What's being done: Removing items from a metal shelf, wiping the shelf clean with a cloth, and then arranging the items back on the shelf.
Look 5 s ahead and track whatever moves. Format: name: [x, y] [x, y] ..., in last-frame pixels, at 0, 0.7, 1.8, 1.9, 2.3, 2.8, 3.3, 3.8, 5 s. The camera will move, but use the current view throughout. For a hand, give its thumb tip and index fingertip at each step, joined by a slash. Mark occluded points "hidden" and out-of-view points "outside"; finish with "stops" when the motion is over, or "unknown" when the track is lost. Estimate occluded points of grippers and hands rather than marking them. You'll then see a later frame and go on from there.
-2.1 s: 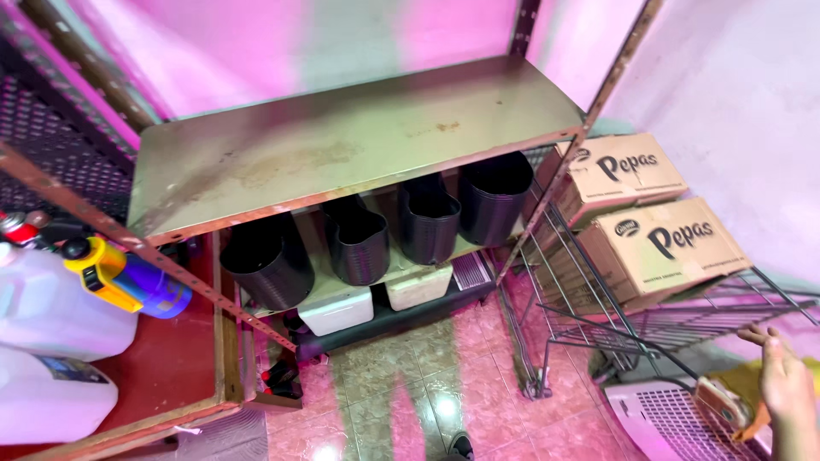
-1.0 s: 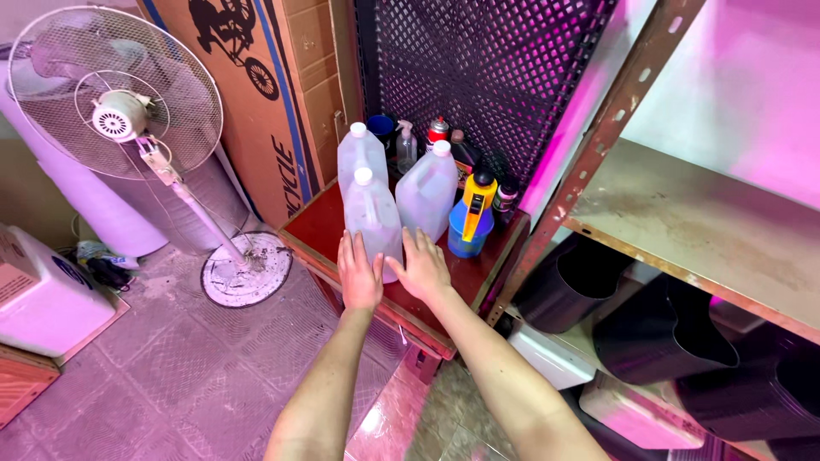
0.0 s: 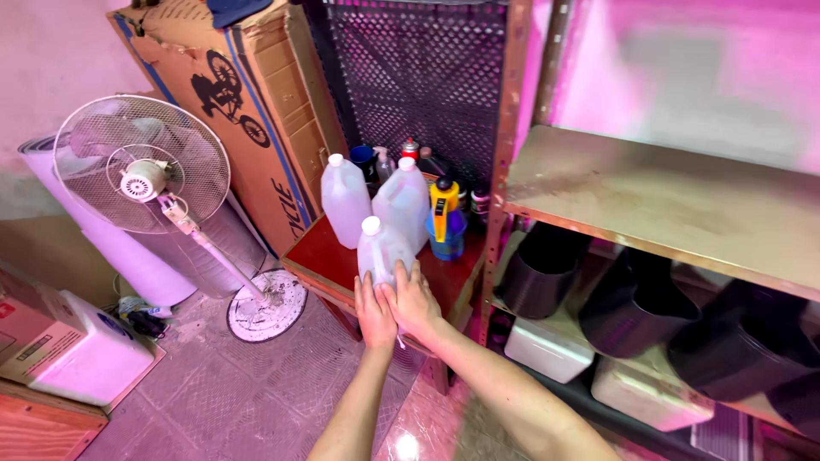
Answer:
translucent white plastic jug: [383, 262] outside outside outside outside outside stops
left hand: [376, 286]/[367, 268] outside outside outside outside outside [644, 232]/[633, 208] [411, 214]/[392, 199] [404, 212]/[400, 205]
right hand: [383, 283]/[398, 260] outside outside outside outside outside [654, 254]/[669, 225] [414, 238]/[420, 216] [403, 206]/[413, 196]

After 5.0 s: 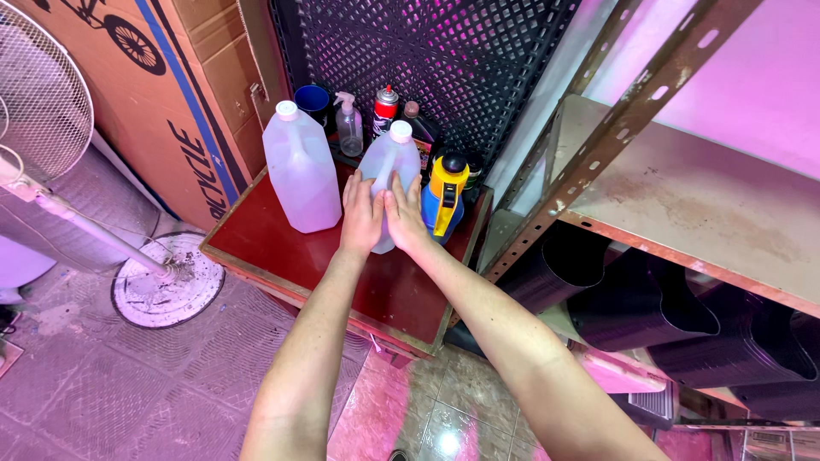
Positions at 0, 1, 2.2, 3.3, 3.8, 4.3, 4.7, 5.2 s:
translucent white plastic jug: [388, 179] outside outside outside stops
translucent white plastic jug: [301, 169] [301, 169] [301, 169] [301, 169] [301, 169] [314, 184] [313, 181] [315, 200]
left hand: [382, 190]/[376, 180] outside outside [693, 286]/[684, 232] [348, 256]/[302, 219] [324, 201]/[290, 169] [315, 192]/[289, 172] [319, 209]/[277, 199]
right hand: [389, 187]/[396, 170] outside outside [742, 367]/[770, 293] [357, 267]/[366, 205] [321, 192]/[343, 162] [317, 177]/[336, 158] [323, 203]/[349, 178]

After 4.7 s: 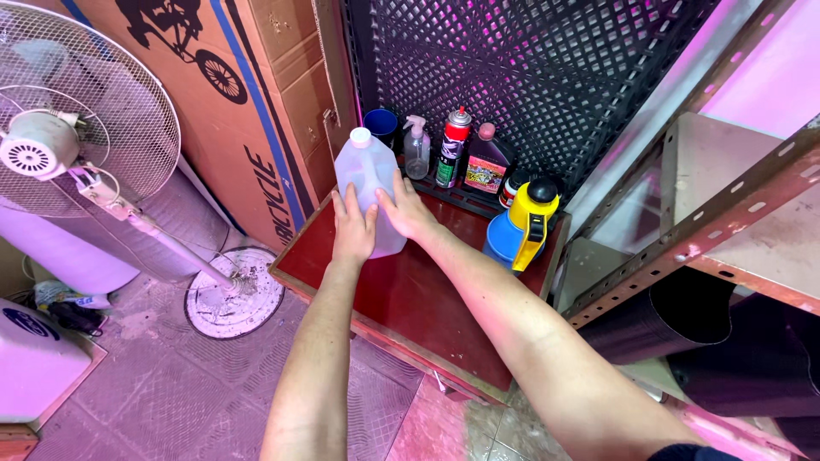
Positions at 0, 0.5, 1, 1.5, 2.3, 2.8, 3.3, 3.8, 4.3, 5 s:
translucent white plastic jug: [369, 192] [373, 211] [591, 433] outside outside outside outside stops
blue and yellow pump sprayer: [521, 227] [521, 227] [521, 227] [521, 227] [521, 227] [521, 227] [521, 227] [521, 227] [521, 227] [504, 244]
left hand: [374, 203]/[350, 183] [380, 219]/[340, 209] outside unknown
right hand: [376, 188]/[394, 170] [387, 213]/[411, 189] outside unknown

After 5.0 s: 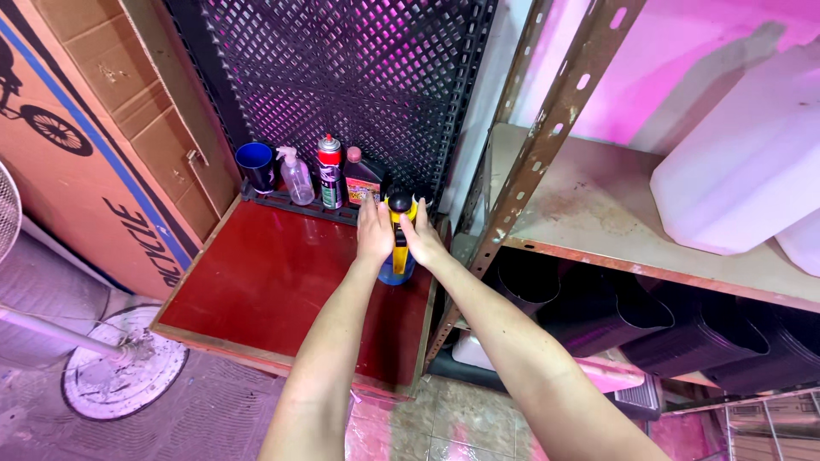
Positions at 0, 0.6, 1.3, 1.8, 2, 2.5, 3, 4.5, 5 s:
blue and yellow pump sprayer: [397, 241] [378, 273] [684, 446] [693, 173] [650, 148] [635, 119] [629, 120] [629, 135] [629, 135]
left hand: [382, 199]/[370, 191] [358, 235]/[360, 228] [792, 446]/[653, 334] [809, 58]/[731, 75] [741, 31]/[670, 44] outside/[655, 29] [691, 1]/outside [757, 364]/[768, 330] [748, 397]/[756, 359]
right hand: [402, 212]/[422, 198] [379, 253]/[394, 231] [787, 452]/[704, 325] outside/[747, 51] [800, 23]/[708, 43] outside/[684, 35] [719, 5]/[682, 32] [799, 367]/outside [782, 414]/outside

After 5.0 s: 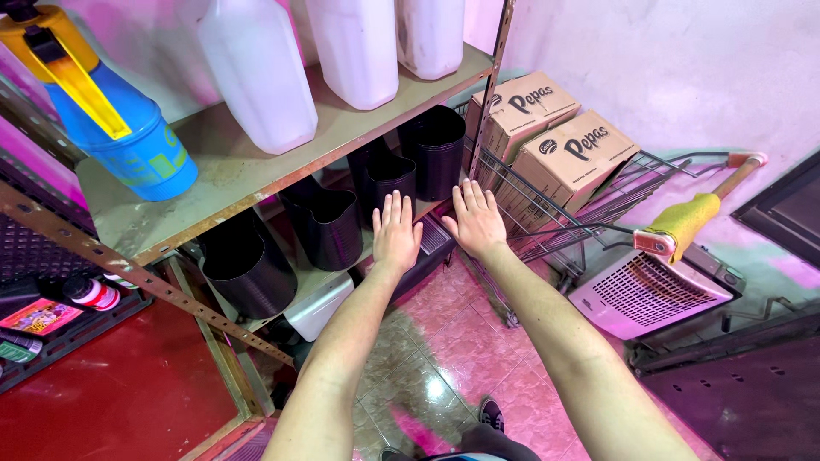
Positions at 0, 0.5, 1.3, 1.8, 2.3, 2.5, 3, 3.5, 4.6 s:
large black plastic pot: [433, 151] [433, 151] [433, 151] [437, 165] [449, 175] [456, 197] [364, 397] outside [86, 356]
left hand: [421, 224]/[408, 196] [422, 216]/[402, 194] [430, 167]/[407, 171] [419, 171]/[396, 181] [439, 192]/[416, 191] [446, 223]/[420, 216] [409, 410]/[366, 428] outside [51, 401]/[38, 426]
right hand: [440, 217]/[454, 186] [450, 202]/[463, 175] [452, 170]/[457, 148] [444, 166]/[452, 158] [468, 190]/[471, 175] [475, 233]/[478, 212] [425, 380]/[405, 359] [213, 442]/[191, 409] [111, 364]/[132, 331]

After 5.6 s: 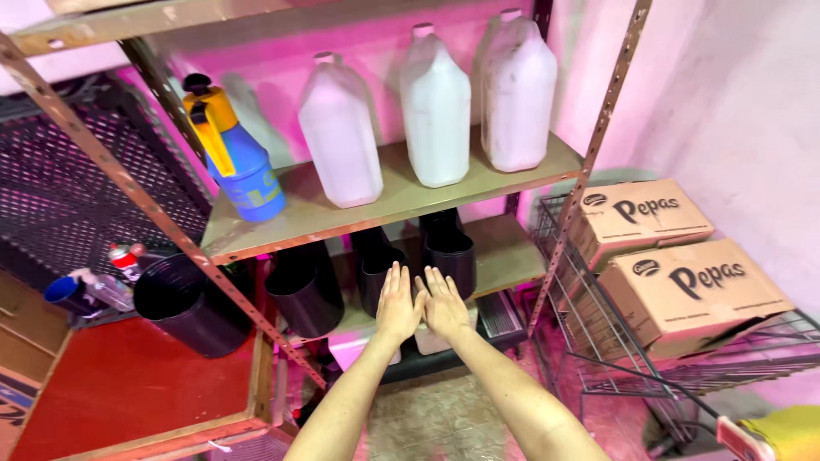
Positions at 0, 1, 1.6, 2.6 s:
bent black plastic pot: [447, 254] [465, 258] [469, 273] [178, 432]
left hand: [424, 292]/[406, 268] [455, 250]/[440, 233] [465, 291]/[459, 262] [185, 457]/[159, 446]
right hand: [417, 302]/[416, 277] [483, 242]/[492, 232] [497, 280]/[492, 274] [218, 409]/[205, 403]

